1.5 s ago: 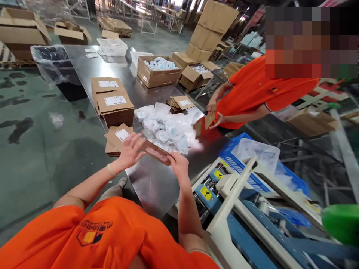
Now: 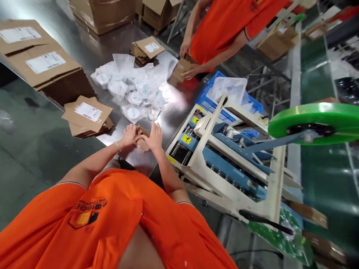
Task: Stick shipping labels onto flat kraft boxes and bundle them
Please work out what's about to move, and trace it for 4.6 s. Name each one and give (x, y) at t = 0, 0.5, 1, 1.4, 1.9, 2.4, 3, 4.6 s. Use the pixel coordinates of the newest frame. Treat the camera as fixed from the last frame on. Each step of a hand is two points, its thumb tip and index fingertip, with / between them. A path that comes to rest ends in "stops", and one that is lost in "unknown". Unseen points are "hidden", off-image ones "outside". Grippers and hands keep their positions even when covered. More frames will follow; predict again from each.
small labeled kraft box: (142, 139) (133, 131) (132, 134) (148, 138) (154, 140) (153, 141) (151, 141) hidden
round item in white bag: (133, 113) (133, 113) (134, 113) (155, 124) (155, 133) (154, 142) (149, 141) hidden
left hand: (142, 136)/(139, 131) (134, 138)/(126, 127) (125, 144)/(129, 127) (144, 145)/(145, 128) (151, 147)/(151, 141) (150, 146)/(153, 140) (145, 139)/(147, 134) (174, 104)/(175, 95)
right hand: (138, 136)/(145, 125) (138, 135)/(138, 131) (132, 113)/(128, 113) (155, 132)/(152, 128) unknown

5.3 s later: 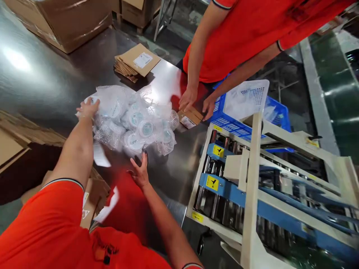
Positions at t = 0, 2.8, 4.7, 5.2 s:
pile of white bagged items: (130, 121) (152, 115) stops
short stack of labeled flat boxes: (84, 200) (117, 199) hidden hidden
right hand: (126, 171)/(129, 162) (122, 217)/(132, 199) outside outside

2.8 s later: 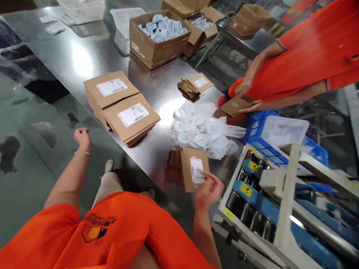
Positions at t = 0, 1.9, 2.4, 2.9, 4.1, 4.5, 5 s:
bunch of white shipping labels: hidden (39, 11) (55, 21) outside hidden outside outside
white shipping label slip: hidden hidden hidden hidden hidden (38, 25) outside
right hand: (204, 176)/(201, 172) (72, 71)/(70, 73) (63, 35)/(73, 38) (63, 23)/(69, 27) (42, 63)/(46, 64) (32, 21)/(41, 31) outside

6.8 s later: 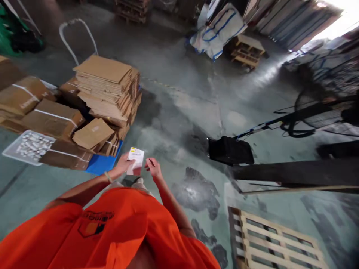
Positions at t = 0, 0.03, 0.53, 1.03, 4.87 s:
bunch of white shipping labels: (135, 161) (136, 159) (153, 121) (156, 86) hidden
left hand: (136, 160)/(136, 155) (138, 157)/(136, 153) (155, 118)/(152, 118) (157, 84)/(155, 87) unknown
right hand: (144, 158)/(146, 161) (147, 155)/(148, 158) (159, 116)/(161, 118) (162, 83)/(163, 89) unknown

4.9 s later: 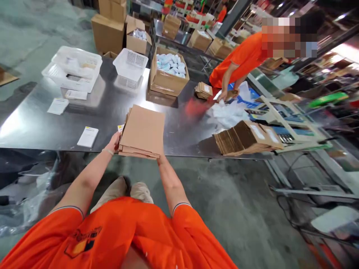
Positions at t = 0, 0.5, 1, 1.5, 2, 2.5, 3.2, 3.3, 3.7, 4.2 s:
bunch of white shipping labels: (121, 129) (107, 123) (102, 124) (95, 112) (70, 130) (73, 122) (84, 132) (90, 149) (92, 159) (91, 164)
white shipping label slip: hidden (112, 130) (117, 116) (109, 133) stops
white shipping label slip: hidden hidden hidden hidden hidden hidden (93, 113) (95, 124) (94, 130) (112, 116)
left hand: (127, 132)/(126, 133) (110, 121)/(102, 126) (97, 116)/(95, 122) (99, 119)/(98, 117) (71, 130)/(75, 134) (74, 122)/(77, 126) (79, 131)/(83, 139) (81, 141)/(78, 149) (94, 145)/(95, 145) (91, 156)/(92, 160)
right hand: (156, 141)/(151, 141) (148, 109)/(147, 109) (120, 111)/(126, 113) (96, 117)/(102, 117) (77, 41)/(81, 48) (86, 74)/(87, 77) (86, 102)/(98, 108) (86, 111)/(99, 116) (85, 116)/(97, 119) (115, 109)/(118, 113)

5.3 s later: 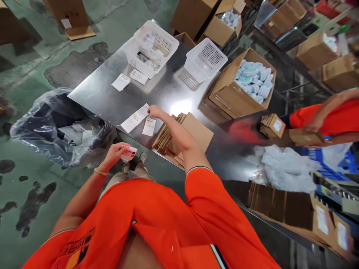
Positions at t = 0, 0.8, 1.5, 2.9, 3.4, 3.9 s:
bunch of white shipping labels: (128, 153) (147, 163) (146, 171) (159, 154) (160, 155) (173, 159)
flat kraft box: (192, 138) (192, 138) (192, 138) (191, 137) (193, 137) (228, 167)
barcode shipping label: hidden (158, 138) (212, 142) (185, 141) (187, 142) (223, 169)
left hand: (131, 147)/(130, 148) (155, 157)/(152, 155) (150, 173)/(148, 170) (165, 153)/(164, 135) (163, 153)/(163, 137) (182, 160)/(169, 136)
right hand: (145, 119)/(145, 116) (153, 150)/(155, 143) (203, 151)/(200, 145) (195, 152)/(193, 148) (195, 152)/(195, 147) (230, 175)/(229, 174)

